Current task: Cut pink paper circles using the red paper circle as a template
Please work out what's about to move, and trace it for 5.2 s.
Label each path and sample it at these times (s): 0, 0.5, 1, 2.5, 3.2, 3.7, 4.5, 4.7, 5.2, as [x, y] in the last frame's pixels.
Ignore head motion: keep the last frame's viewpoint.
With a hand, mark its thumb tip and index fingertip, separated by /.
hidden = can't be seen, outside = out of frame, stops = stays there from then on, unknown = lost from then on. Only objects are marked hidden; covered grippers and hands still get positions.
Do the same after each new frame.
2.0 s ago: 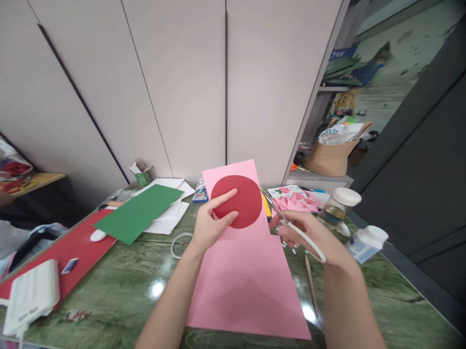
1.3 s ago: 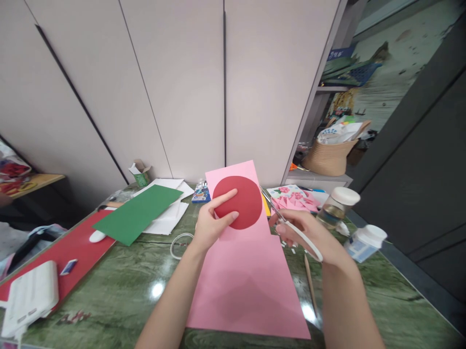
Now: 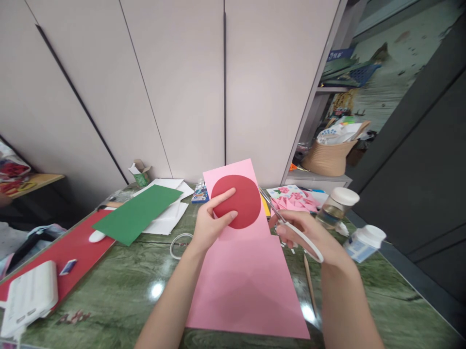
right hand: [274, 229]/[271, 231] [270, 224]/[271, 229] [276, 228]/[272, 230] [273, 226]/[272, 233] [268, 222]/[268, 229] [267, 222]/[269, 227] [273, 228]/[270, 227] [273, 229]/[271, 230] [270, 225]/[272, 230]

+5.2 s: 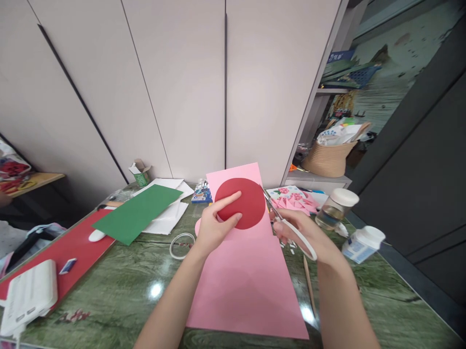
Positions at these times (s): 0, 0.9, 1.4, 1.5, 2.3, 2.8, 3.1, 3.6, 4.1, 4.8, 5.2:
red paper circle: [240, 204] [241, 206] [240, 207] [239, 207] [235, 205] [239, 210] [239, 211] [237, 212] [234, 214] [235, 217] [233, 219]
small pink paper sheet: [239, 201] [240, 204] [239, 204] [238, 204] [234, 204] [239, 208] [239, 209] [237, 210] [234, 212] [235, 215] [233, 217]
left hand: [239, 214]/[237, 192] [238, 216]/[240, 195] [237, 217]/[239, 195] [237, 217]/[238, 194] [233, 215]/[234, 193] [235, 220]/[241, 199] [233, 221]/[241, 200] [231, 221]/[239, 200] [227, 223]/[237, 202] [226, 227]/[238, 205] [226, 228]/[238, 208]

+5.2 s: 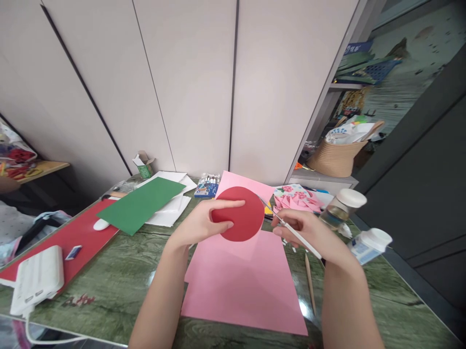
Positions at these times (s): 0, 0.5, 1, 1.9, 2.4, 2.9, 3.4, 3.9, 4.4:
red paper circle: [238, 214] [237, 215] [237, 219] [233, 219] [234, 224] [233, 224] [234, 226] [234, 229] [233, 231]
small pink paper sheet: [238, 212] [237, 213] [237, 217] [233, 218] [234, 222] [233, 223] [234, 225] [234, 228] [232, 230]
white-handled scissors: [282, 221] [281, 222] [279, 224] [275, 224] [275, 225] stops
left hand: [230, 224]/[243, 203] [228, 223]/[242, 199] [226, 227]/[242, 204] [223, 227]/[240, 204] [224, 230]/[242, 207] [222, 230]/[242, 207] [222, 231]/[243, 208] [222, 235]/[244, 216] [220, 237]/[242, 219]
right hand: [275, 229]/[277, 232] [273, 230]/[275, 232] [270, 238]/[272, 228] [267, 233]/[272, 231] [266, 239]/[270, 228] [265, 235]/[272, 229] [267, 238]/[273, 231] [267, 241]/[270, 226] [267, 241]/[274, 231]

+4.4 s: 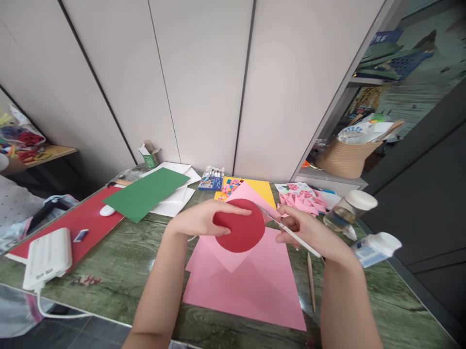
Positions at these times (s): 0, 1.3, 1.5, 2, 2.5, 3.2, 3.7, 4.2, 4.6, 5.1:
red paper circle: [239, 225] [240, 231] [240, 232] [238, 223] [252, 241] [268, 197] [266, 198] [264, 206] [271, 193] [263, 196]
small pink paper sheet: [239, 224] [240, 231] [239, 231] [237, 222] [252, 240] [270, 195] [267, 197] [265, 204] [272, 192] [264, 194]
white-handled scissors: [282, 226] [282, 228] [281, 228] [298, 222] [284, 221] [315, 199] [311, 199] [309, 202] [316, 201] [309, 202]
left hand: [226, 230]/[250, 214] [227, 235]/[252, 221] [226, 236]/[251, 221] [224, 227]/[248, 212] [239, 244]/[267, 239] [251, 199]/[255, 193] [257, 204]/[257, 197] [256, 208]/[257, 199] [253, 196]/[253, 197] [266, 208]/[263, 223]
right hand: [274, 238]/[282, 228] [273, 240]/[281, 227] [274, 240]/[280, 228] [292, 241]/[285, 219] [268, 231]/[280, 222] [289, 201]/[298, 191] [287, 202]/[291, 190] [285, 205]/[290, 202] [295, 196]/[299, 190] [288, 198]/[287, 191]

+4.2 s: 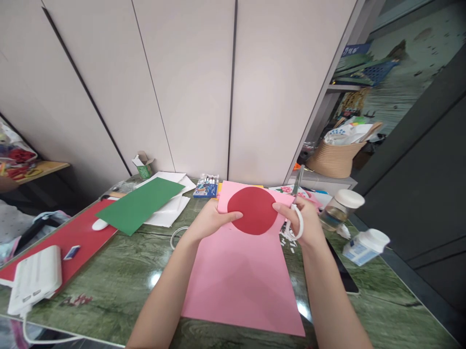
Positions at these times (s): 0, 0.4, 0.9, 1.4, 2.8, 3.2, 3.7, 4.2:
red paper circle: [253, 210] [259, 197] [251, 201] [230, 187] [228, 190] [228, 189] [227, 188] [230, 189]
small pink paper sheet: [254, 208] [259, 196] [252, 199] [230, 187] stops
white-handled scissors: [295, 204] [301, 203] [295, 204] [303, 202] [269, 215] stops
left hand: [244, 213]/[245, 204] [241, 201]/[242, 202] [254, 212]/[253, 227] [233, 196]/[235, 217] [234, 200]/[237, 226] [233, 200]/[236, 226] [231, 198]/[232, 224] [233, 200]/[236, 222]
right hand: [273, 208]/[278, 205] [281, 199]/[285, 193] [274, 201]/[275, 194] [298, 200]/[283, 205] [258, 217]/[268, 213] stops

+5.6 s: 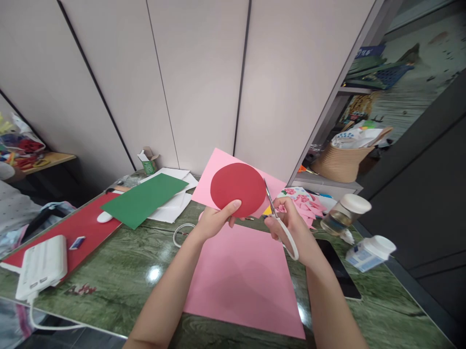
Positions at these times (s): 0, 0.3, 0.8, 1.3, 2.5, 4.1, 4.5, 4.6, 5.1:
red paper circle: [238, 189] [237, 189] [236, 190] [238, 194] [236, 196] [234, 200] [255, 230] [256, 232] [256, 221]
small pink paper sheet: [237, 187] [236, 187] [234, 188] [237, 191] [235, 193] [234, 197] [256, 224] [257, 226] [257, 218]
white-handled scissors: [277, 215] [276, 215] [276, 216] [277, 217] [277, 219] [306, 233] [297, 217] [295, 218] [294, 214]
left hand: [240, 200]/[240, 219] [239, 200]/[240, 218] [237, 201]/[237, 218] [238, 204]/[236, 222] [236, 208]/[232, 222] [230, 213]/[222, 225] [248, 238]/[238, 243] [248, 241]/[239, 245] [249, 228]/[246, 226]
right hand: [265, 218]/[276, 213] [265, 217]/[276, 213] [265, 219]/[276, 215] [267, 220]/[276, 213] [266, 223]/[276, 215] [305, 246]/[294, 231] [282, 219]/[284, 223] [279, 221]/[284, 227] [278, 214]/[281, 221]

